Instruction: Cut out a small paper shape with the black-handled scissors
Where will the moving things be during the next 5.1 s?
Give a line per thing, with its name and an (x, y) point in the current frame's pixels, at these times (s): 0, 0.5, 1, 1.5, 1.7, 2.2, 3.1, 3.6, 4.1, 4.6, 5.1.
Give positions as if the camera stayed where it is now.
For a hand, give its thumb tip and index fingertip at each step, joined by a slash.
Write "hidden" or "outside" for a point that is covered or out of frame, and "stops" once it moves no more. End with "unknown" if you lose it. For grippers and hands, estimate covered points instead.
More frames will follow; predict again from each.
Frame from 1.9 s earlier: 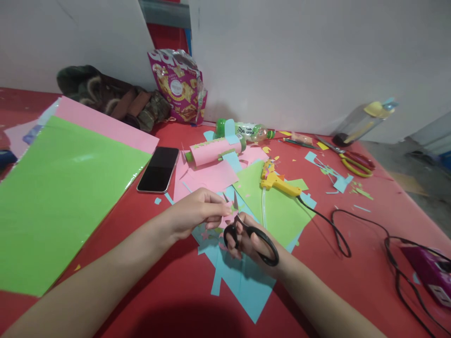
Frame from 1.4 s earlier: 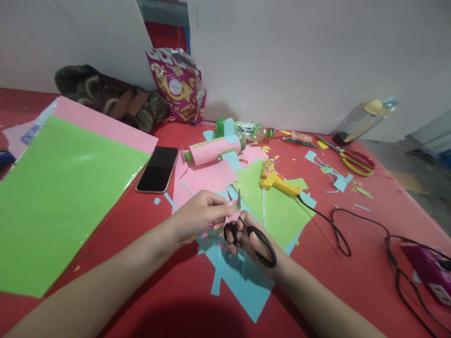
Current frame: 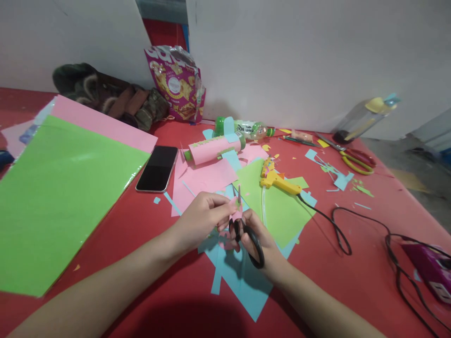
black-handled scissors: (240, 222) (240, 220) (240, 219) (239, 218) (239, 218) (258, 211) (251, 222) (271, 208) (270, 210) (252, 214) (243, 229)
small green and pink paper piece: (237, 203) (237, 202) (236, 202) (235, 204) (230, 206) (234, 227) (234, 233) (246, 219) (247, 219) (232, 195) (230, 196)
left hand: (239, 205)/(229, 225) (238, 205)/(227, 224) (237, 205)/(226, 224) (235, 206)/(220, 223) (229, 208)/(214, 221) (228, 230)/(214, 239) (224, 234)/(221, 243) (245, 224)/(237, 227) (249, 217)/(238, 233) (233, 195)/(226, 209) (229, 195)/(219, 212)
right hand: (245, 236)/(243, 231) (243, 235)/(243, 232) (243, 233)/(245, 232) (241, 236)/(246, 232) (239, 236)/(247, 231) (239, 228)/(258, 216) (235, 240)/(255, 222) (250, 218)/(271, 213) (247, 221)/(271, 214) (238, 228)/(255, 217) (255, 254)/(244, 232)

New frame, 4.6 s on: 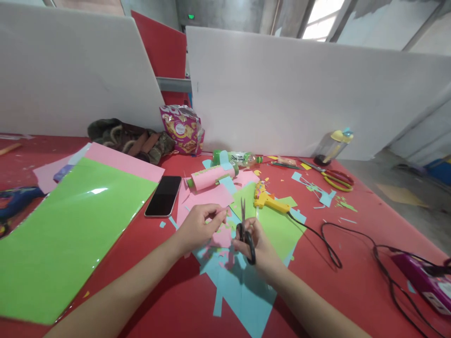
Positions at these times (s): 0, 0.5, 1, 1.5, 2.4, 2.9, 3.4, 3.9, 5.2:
black-handled scissors: (244, 228) (236, 239) stops
left hand: (227, 212)/(222, 225) (224, 212)/(217, 227) (226, 215)/(217, 231) (224, 217)/(219, 232) stops
right hand: (233, 240)/(247, 231) (245, 256)/(238, 244) (244, 253)/(238, 244) (243, 251)/(237, 244) (242, 254)/(238, 242) (242, 253)/(238, 244) (242, 250)/(238, 243) (242, 246)/(239, 243) (241, 250)/(238, 245)

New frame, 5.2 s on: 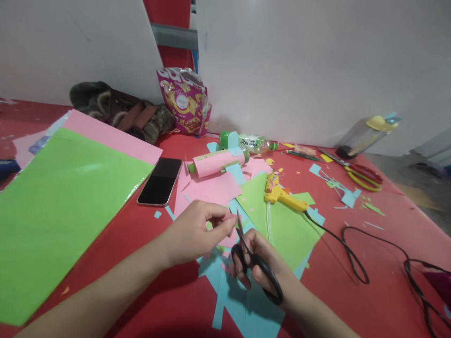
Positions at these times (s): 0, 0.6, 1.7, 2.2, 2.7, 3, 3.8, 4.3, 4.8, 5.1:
right hand: (257, 271)/(249, 255) (257, 270)/(248, 254) (261, 275)/(248, 255) (258, 268)/(249, 255) (262, 267)/(247, 256) (264, 267)/(250, 255) (263, 264)/(248, 255) stops

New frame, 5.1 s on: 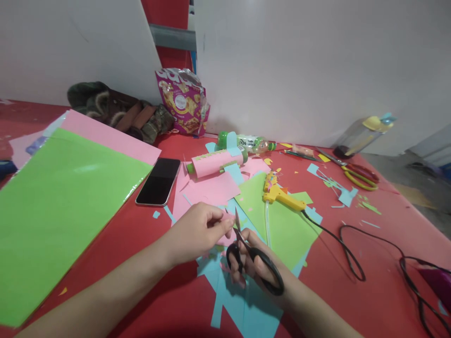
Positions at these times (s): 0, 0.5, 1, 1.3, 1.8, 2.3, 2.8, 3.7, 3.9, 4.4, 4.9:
left hand: (235, 220)/(226, 241) (235, 220)/(227, 240) (240, 218)/(234, 240) (240, 218)/(232, 241) (240, 219)/(232, 242) (238, 219)/(233, 245) (237, 222)/(231, 247) stops
right hand: (260, 260)/(246, 251) (253, 256)/(242, 250) (255, 255)/(244, 248) (254, 257)/(246, 249) (253, 259)/(245, 249) (251, 258)/(245, 251) (249, 259)/(243, 256) (248, 258)/(243, 255) (248, 257)/(244, 256) stops

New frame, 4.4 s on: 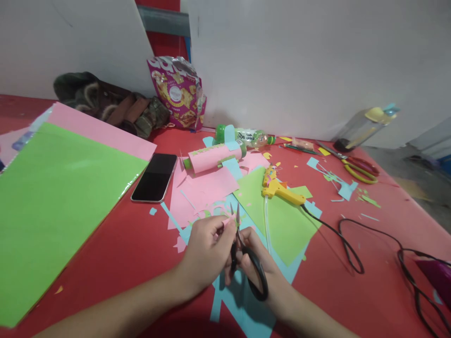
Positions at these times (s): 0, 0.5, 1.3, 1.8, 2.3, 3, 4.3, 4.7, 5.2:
black-handled scissors: (239, 240) (239, 239) (244, 230) (258, 227) (250, 236) (270, 221) (242, 242) stops
small green and pink paper piece: (230, 221) (230, 220) (230, 219) (234, 246) (235, 255) (247, 230) (227, 213) (231, 216) (231, 216)
left hand: (237, 218)/(228, 247) (237, 218)/(231, 245) (236, 216)/(228, 242) (234, 250)/(226, 272) (224, 258)/(214, 261) (246, 236)/(237, 247) (225, 210)/(208, 225) (229, 215)/(217, 232) (228, 214)/(216, 232)
right hand: (246, 256)/(243, 253) (244, 253)/(242, 251) (246, 237)/(247, 243) (239, 249)/(257, 234) (229, 269)/(252, 240) (251, 230)/(270, 224) (251, 268)/(243, 251) stops

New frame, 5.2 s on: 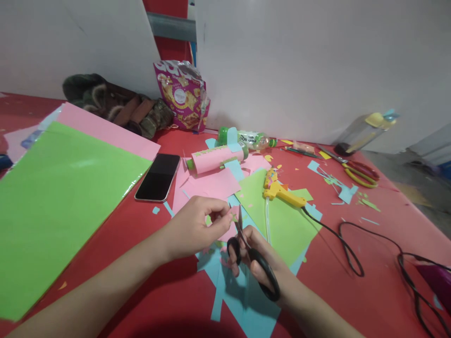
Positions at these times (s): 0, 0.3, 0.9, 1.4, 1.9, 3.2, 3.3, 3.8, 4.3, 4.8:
small green and pink paper piece: (233, 216) (233, 216) (231, 219) (228, 221) stops
left hand: (231, 214)/(219, 231) (230, 215)/(219, 232) (228, 218)/(211, 233) (227, 219)/(210, 233) (229, 221)/(209, 236) (224, 224)/(206, 233) (226, 223)/(207, 234) (231, 223)/(211, 236) (228, 223)/(207, 234) (228, 223)/(210, 237)

